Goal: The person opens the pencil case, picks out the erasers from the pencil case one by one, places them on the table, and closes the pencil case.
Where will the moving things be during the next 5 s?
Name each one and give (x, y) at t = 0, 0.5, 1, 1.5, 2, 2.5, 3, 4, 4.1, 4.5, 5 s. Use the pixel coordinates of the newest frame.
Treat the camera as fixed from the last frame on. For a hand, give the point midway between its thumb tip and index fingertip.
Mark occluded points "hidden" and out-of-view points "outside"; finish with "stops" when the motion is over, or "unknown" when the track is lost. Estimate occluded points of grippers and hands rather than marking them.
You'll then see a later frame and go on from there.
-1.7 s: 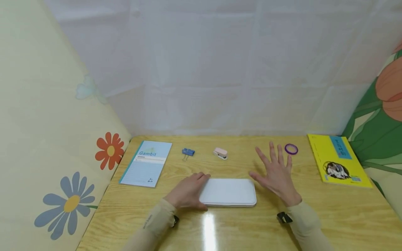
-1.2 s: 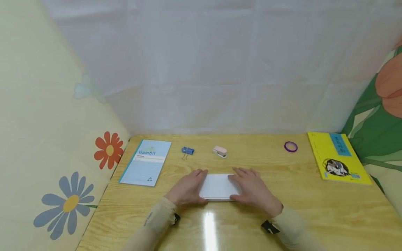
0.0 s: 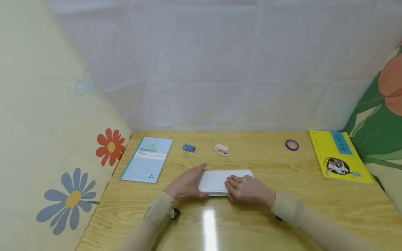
white pencil case: (225, 183) (225, 183) (225, 182) (225, 179) (225, 174) stops
dark pink eraser: hidden hidden hidden (214, 176) (214, 176) (214, 176) (214, 176) (216, 175) (219, 173) (244, 166) (275, 161)
right hand: (213, 187) (212, 182) (215, 175) (215, 160) (214, 149) (214, 148) (208, 170) (206, 174) (209, 171) (234, 165) (265, 159)

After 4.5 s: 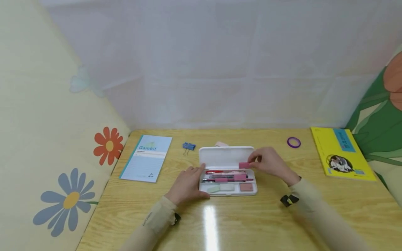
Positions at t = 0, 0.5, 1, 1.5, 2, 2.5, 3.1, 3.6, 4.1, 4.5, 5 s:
dark pink eraser: (245, 165) (277, 159) (284, 163) stops
pink eraser: (221, 180) (221, 180) (221, 180) (221, 180) (221, 180) (221, 180) (221, 180) (221, 177) (232, 175) (263, 167) (301, 160)
right hand: (235, 164) (266, 158) (273, 161) (272, 159) (256, 158) (224, 174) (209, 181) (208, 178) (220, 173) (250, 165) (287, 158)

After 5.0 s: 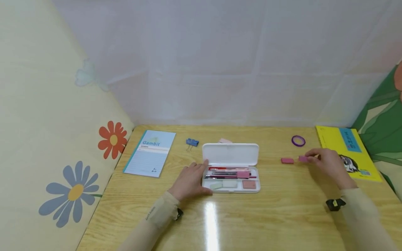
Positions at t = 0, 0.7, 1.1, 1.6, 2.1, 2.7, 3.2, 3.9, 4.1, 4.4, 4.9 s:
pink eraser: (244, 174) (244, 174) (244, 174) (244, 174) (244, 174) (243, 175) (243, 175) (275, 165) (288, 166) (295, 170) (292, 172)
right hand: (290, 156) (292, 160) (288, 156) (260, 160) (234, 173) (232, 174) (232, 174) (264, 163) (276, 165) (283, 170) (280, 170)

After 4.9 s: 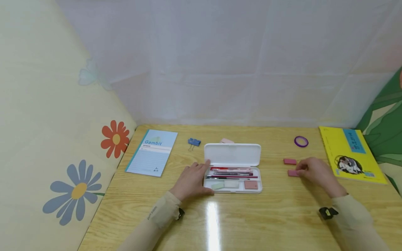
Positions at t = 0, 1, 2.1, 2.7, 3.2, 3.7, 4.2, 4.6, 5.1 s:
pale green eraser: (218, 185) (218, 185) hidden (217, 185) (217, 184) (263, 168) (308, 168) (312, 172) (311, 172)
right hand: (282, 171) (261, 165) (203, 187) (204, 187) (205, 181) (248, 165) (291, 164) (295, 169) (293, 169)

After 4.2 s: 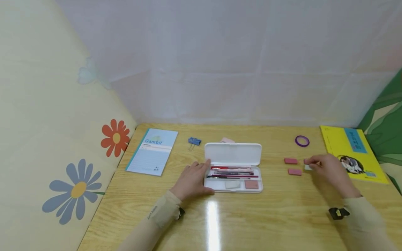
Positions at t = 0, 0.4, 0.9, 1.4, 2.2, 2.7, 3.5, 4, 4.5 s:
right hand: (291, 163) (296, 169) (294, 169) (267, 165) (222, 184) (225, 185) (221, 180) stops

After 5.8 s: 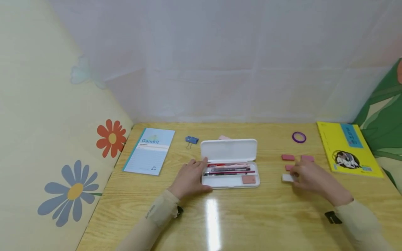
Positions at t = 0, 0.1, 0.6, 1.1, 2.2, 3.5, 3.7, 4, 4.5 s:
white eraser: (288, 178) (292, 179) (296, 179) hidden (297, 179) stops
salmon pink eraser: (249, 179) (249, 179) (249, 179) (249, 179) (247, 179) (274, 170) (296, 170) (316, 176) (318, 180)
right hand: (277, 178) (280, 179) (283, 179) (254, 178) (238, 179) (264, 170) (284, 170) (304, 175) (308, 180)

